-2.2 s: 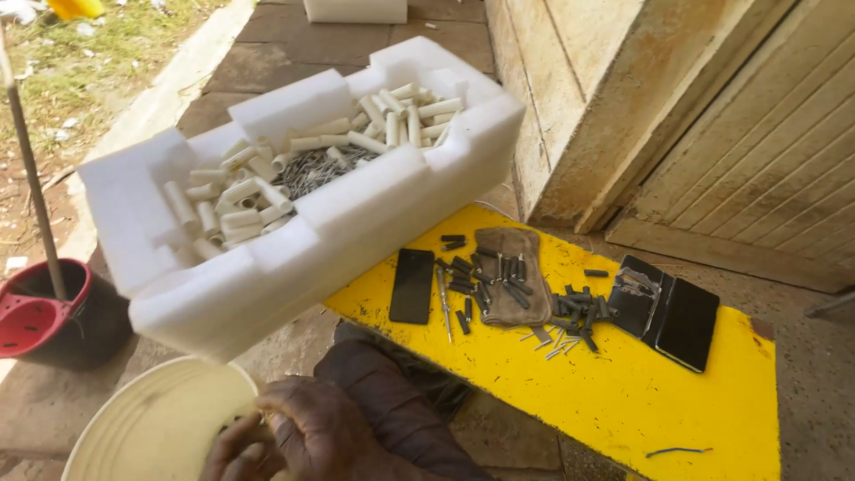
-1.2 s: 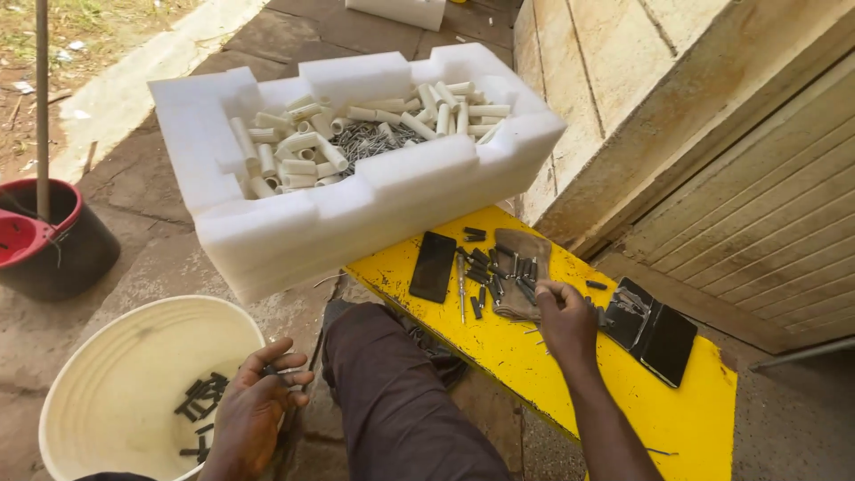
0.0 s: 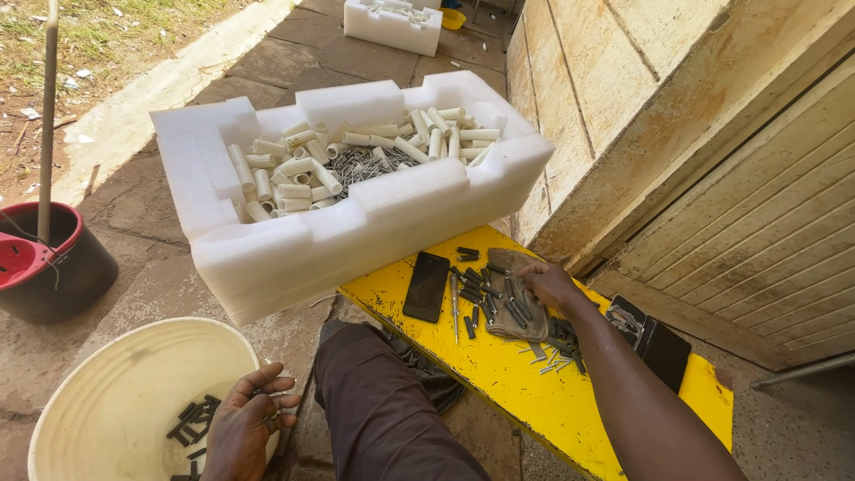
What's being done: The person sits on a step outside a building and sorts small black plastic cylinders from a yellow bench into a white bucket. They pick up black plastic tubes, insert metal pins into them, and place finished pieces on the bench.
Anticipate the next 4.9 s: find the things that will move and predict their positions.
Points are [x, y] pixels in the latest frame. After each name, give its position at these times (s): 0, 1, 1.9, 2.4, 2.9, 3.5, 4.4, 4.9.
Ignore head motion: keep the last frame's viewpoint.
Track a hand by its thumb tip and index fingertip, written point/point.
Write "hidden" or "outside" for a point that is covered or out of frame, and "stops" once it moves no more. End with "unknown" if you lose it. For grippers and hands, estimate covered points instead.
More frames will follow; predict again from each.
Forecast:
small bunch of black tubes with pins: [265, 400] [266, 398] [265, 401] hidden hidden outside hidden hidden
handful of black tubes with pins: [518, 294] [514, 304] [508, 270] [493, 275] [460, 277] [217, 401] hidden hidden
left hand: [275, 400]/[281, 370] [277, 394]/[286, 370] [273, 397]/[280, 370] [238, 391]/[242, 364] [40, 396]/[32, 360] [10, 348]/[12, 320] [24, 351]/[16, 329] [30, 362]/[51, 360]
right hand: [523, 275]/[517, 279] [502, 320]/[506, 299] [510, 278]/[506, 278] [490, 268]/[493, 271] [450, 283]/[431, 262] [210, 405]/[221, 395] [148, 436]/[147, 416] [421, 326]/[415, 316]

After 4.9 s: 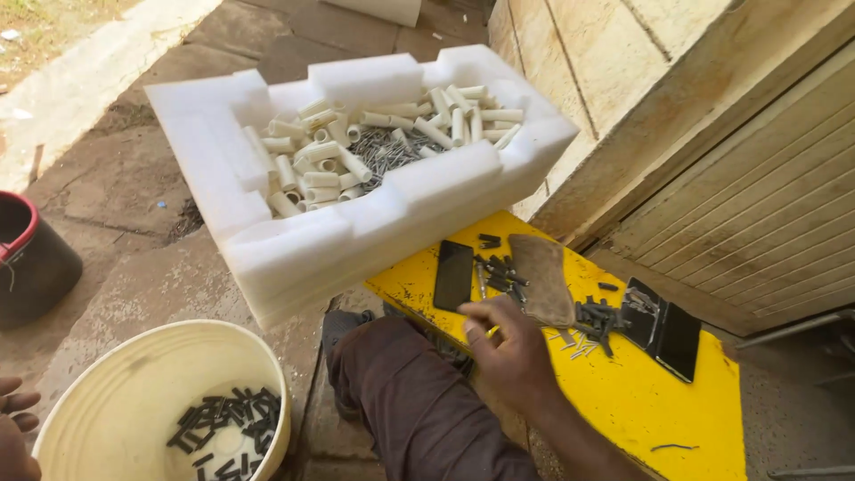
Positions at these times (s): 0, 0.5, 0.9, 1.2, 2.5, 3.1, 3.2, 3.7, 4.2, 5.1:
small bunch of black tubes with pins: hidden hidden hidden hidden hidden hidden hidden [9, 389] [19, 382] outside
handful of black tubes with pins: [497, 261] [500, 253] [496, 250] [497, 250] [527, 239] [502, 249] [498, 252] [490, 257] [519, 231] [214, 412]
left hand: outside/[20, 380] [10, 358]/[28, 355] [32, 395]/[34, 365] [39, 396]/[46, 364] [40, 392]/[44, 361] [36, 403]/[46, 362] [40, 398]/[48, 359] [42, 392]/[53, 356] [50, 381]/[56, 350] outside
right hand: [469, 323]/[458, 311] [498, 287]/[492, 224] [493, 277]/[484, 226] [494, 266]/[483, 233] [527, 241]/[513, 233] [487, 250]/[488, 244] [485, 267]/[486, 243] [488, 267]/[478, 248] [510, 240]/[506, 227] [212, 429]/[208, 425]

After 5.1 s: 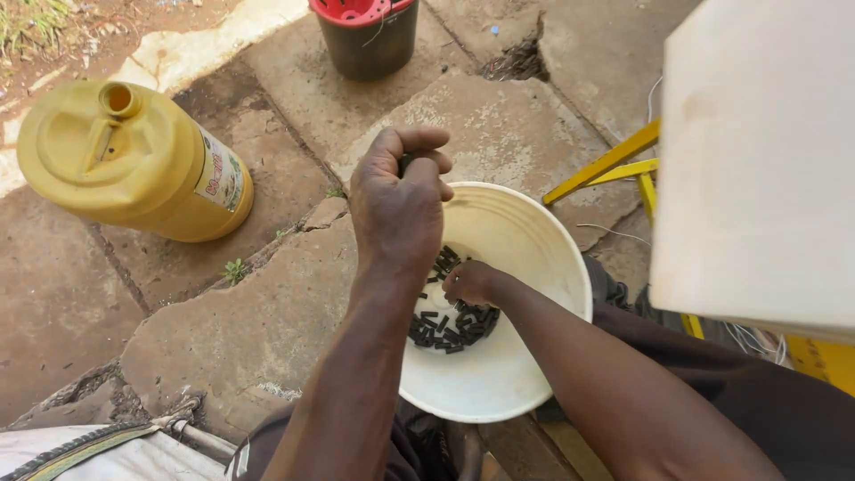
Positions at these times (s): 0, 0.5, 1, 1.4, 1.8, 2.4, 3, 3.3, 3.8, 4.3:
small bunch of black tubes with pins: [405, 163] [389, 154] hidden hidden hidden [586, 325] [591, 319] [590, 317] [586, 316] [569, 308]
left hand: [424, 169]/[445, 136] [414, 160]/[425, 123] [410, 153]/[416, 125] [390, 171]/[405, 142] [562, 314]/[587, 285] [600, 336]/[624, 313] [604, 332]/[628, 311] [602, 333]/[627, 311] [601, 327]/[624, 308] [582, 320]/[604, 300]
right hand: [450, 298]/[445, 289] [431, 261]/[433, 268] [420, 275]/[413, 257] outside outside outside outside outside outside outside

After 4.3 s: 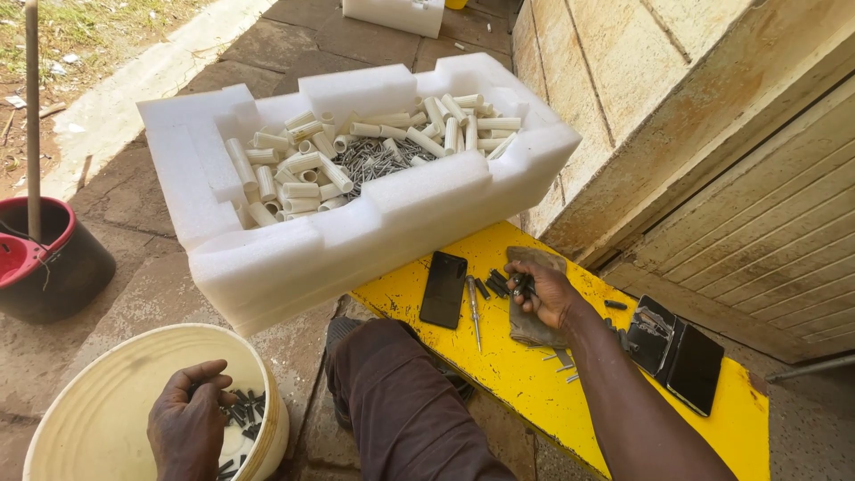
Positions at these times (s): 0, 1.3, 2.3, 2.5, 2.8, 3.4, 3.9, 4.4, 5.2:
small bunch of black tubes with pins: [195, 389] [174, 390] [181, 390] [182, 389] [149, 388] [76, 386] [8, 384] hidden hidden
handful of black tubes with pins: [521, 283] [501, 279] [493, 283] [496, 282] [491, 282] [348, 357] [229, 421] hidden hidden
left hand: [212, 389]/[224, 366] [192, 388]/[204, 361] [198, 389]/[211, 363] [199, 389]/[213, 363] [195, 391]/[209, 364] [72, 390]/[76, 361] [29, 381]/[43, 346] [44, 388]/[49, 359] [204, 423]/[201, 415]
right hand: [517, 263]/[509, 270] [483, 289]/[510, 274] [477, 298]/[494, 287] [477, 299]/[499, 271] [479, 298]/[490, 294] [344, 388]/[340, 382] [187, 421]/[213, 424] [204, 375]/[217, 387] [210, 452]/[213, 433]

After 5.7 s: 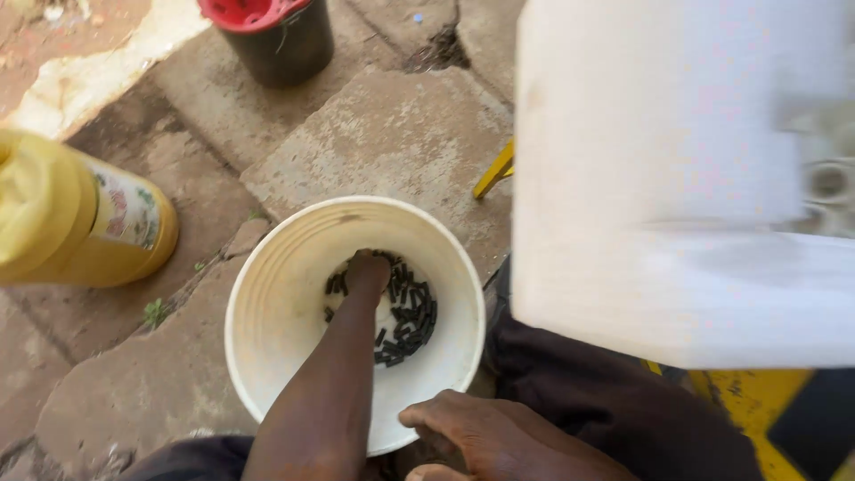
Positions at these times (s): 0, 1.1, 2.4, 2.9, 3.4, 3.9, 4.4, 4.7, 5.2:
black smartphone: [818, 428] [818, 428] [818, 428] [818, 428] [818, 428] [818, 428] [818, 428] [797, 375] [846, 412]
small bunch of black tubes with pins: hidden hidden hidden [433, 348] [455, 412] [458, 383] [451, 381] [451, 394] [456, 396]
left hand: [374, 266]/[372, 253] [404, 330]/[419, 311] unknown
right hand: [414, 472]/[402, 417] outside outside outside outside outside [809, 446]/outside [807, 393]/[831, 448] outside

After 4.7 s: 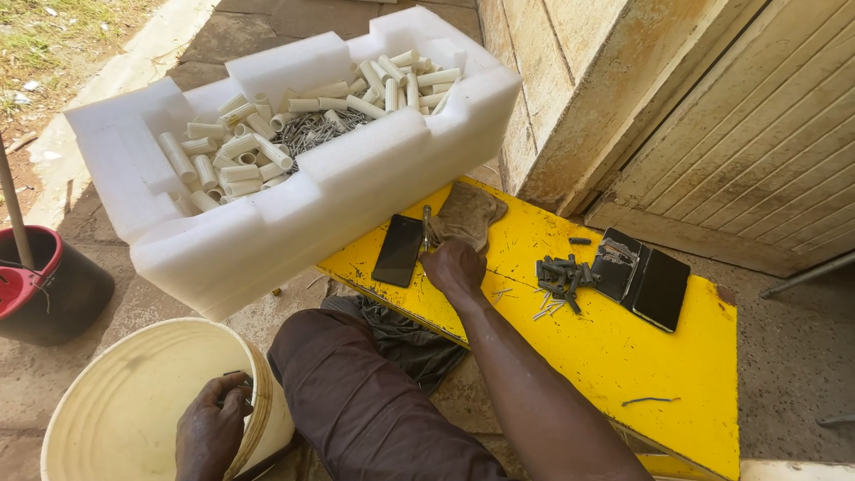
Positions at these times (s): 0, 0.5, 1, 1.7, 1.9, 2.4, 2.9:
small bunch of black tubes with pins: [240, 393] [248, 393] [244, 384] [243, 382] [248, 384] [248, 372] [247, 384]
pile of black plastic tubes: [562, 278] [562, 278] [547, 270] [523, 260] stops
right hand: [426, 254]/[444, 268] [469, 353]/[485, 310] [539, 288]/[563, 256] [567, 267]/[572, 253] [533, 328]/[550, 305] [494, 359]/[494, 341] [484, 313]/[491, 318]

